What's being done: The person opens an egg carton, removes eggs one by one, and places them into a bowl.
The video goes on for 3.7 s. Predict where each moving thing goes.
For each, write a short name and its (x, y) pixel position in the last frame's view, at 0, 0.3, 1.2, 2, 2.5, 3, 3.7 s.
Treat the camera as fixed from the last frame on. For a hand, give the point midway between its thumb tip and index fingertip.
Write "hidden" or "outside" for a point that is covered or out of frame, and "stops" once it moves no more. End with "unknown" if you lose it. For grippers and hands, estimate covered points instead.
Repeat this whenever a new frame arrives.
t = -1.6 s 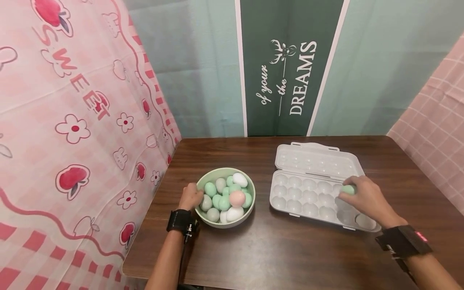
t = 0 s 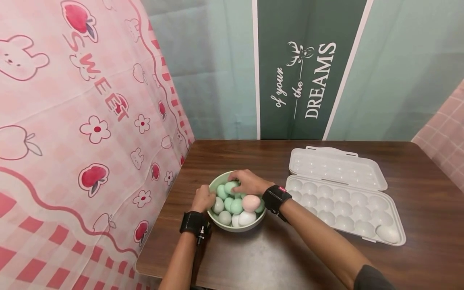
white egg: (388, 234) (388, 234) (388, 234) (388, 234) (385, 230) (386, 229) (364, 198)
right hand: (233, 189) (235, 187) (313, 194) (384, 226) (395, 238) (397, 234) (373, 203)

